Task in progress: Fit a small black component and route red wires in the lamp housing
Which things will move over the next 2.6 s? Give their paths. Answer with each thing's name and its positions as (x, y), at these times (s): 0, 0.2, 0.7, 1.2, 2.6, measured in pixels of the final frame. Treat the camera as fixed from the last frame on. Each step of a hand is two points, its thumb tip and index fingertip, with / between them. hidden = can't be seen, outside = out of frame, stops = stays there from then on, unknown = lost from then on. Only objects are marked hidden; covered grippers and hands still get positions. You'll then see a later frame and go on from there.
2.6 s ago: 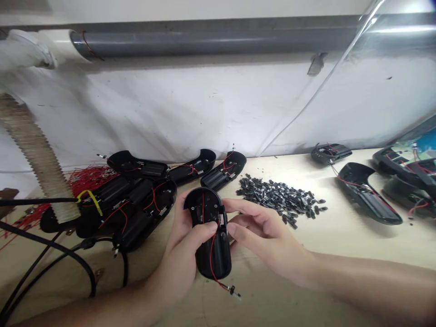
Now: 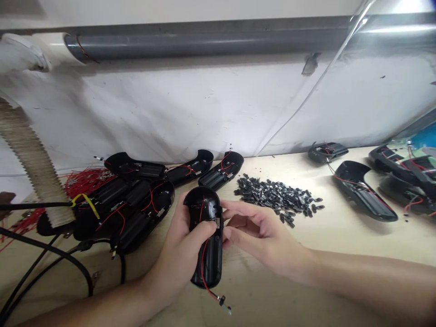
black lamp housing with red wires: (206, 237) (205, 237) (209, 242) (206, 239) (198, 242)
left hand: (218, 217)/(208, 203) (215, 214)/(210, 200) (216, 218)/(215, 202) (216, 215)/(209, 208) (203, 209)/(192, 185)
right hand: (222, 233)/(207, 217) (228, 230)/(215, 198) (234, 227)/(220, 205) (228, 226)/(229, 230) (225, 238)/(208, 213)

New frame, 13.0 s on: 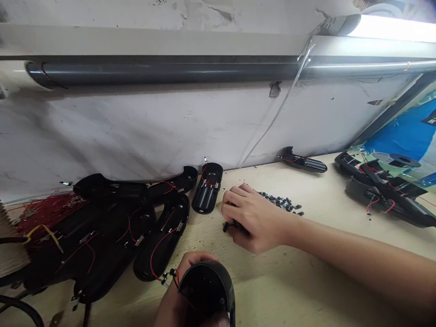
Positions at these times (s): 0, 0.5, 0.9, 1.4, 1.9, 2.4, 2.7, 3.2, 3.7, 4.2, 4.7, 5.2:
black lamp housing with red wires: hidden hidden hidden (191, 269) (193, 268) (195, 268) (194, 270) (193, 269) (196, 269) (193, 272) (195, 288) (207, 293)
small black plastic component: (225, 226) (225, 226) (221, 225) (215, 230) (212, 244) (211, 242) (212, 247) (211, 244) (213, 244) (211, 247) hidden hidden
right hand: (234, 231)/(234, 221) (239, 226)/(231, 219) (228, 225)/(228, 226) (224, 232)/(221, 234) (217, 247)/(214, 241) (212, 248)/(211, 244) (216, 249)/(213, 248) (212, 251)/(209, 244) (212, 261)/(214, 247) (211, 271)/(213, 249) (210, 302)/(198, 223) (221, 324)/(193, 231)

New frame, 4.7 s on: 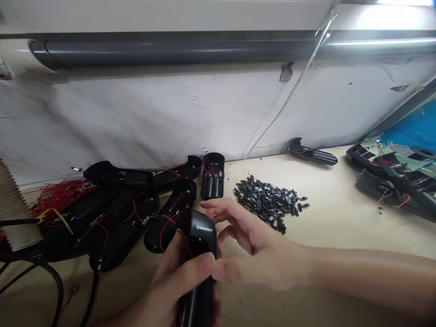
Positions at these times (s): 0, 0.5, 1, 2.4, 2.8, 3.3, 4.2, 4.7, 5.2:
black lamp housing with red wires: (199, 268) (210, 272) (207, 270) (205, 273) (205, 267) (199, 274) (202, 255) (198, 266) (197, 260)
left hand: (217, 248)/(210, 231) (232, 263)/(236, 240) (229, 256)/(233, 239) (213, 243)/(212, 229) (207, 234)/(193, 214) (207, 246)/(192, 222) (202, 234)/(186, 213) (204, 233)/(189, 216) (205, 233)/(192, 217)
right hand: (213, 280)/(202, 209) (223, 300)/(197, 216) (216, 292)/(198, 210) (220, 270)/(206, 197) (219, 246)/(205, 208) (216, 257)/(197, 216) (214, 230)/(211, 227) (212, 246)/(219, 240) (211, 246)/(219, 239)

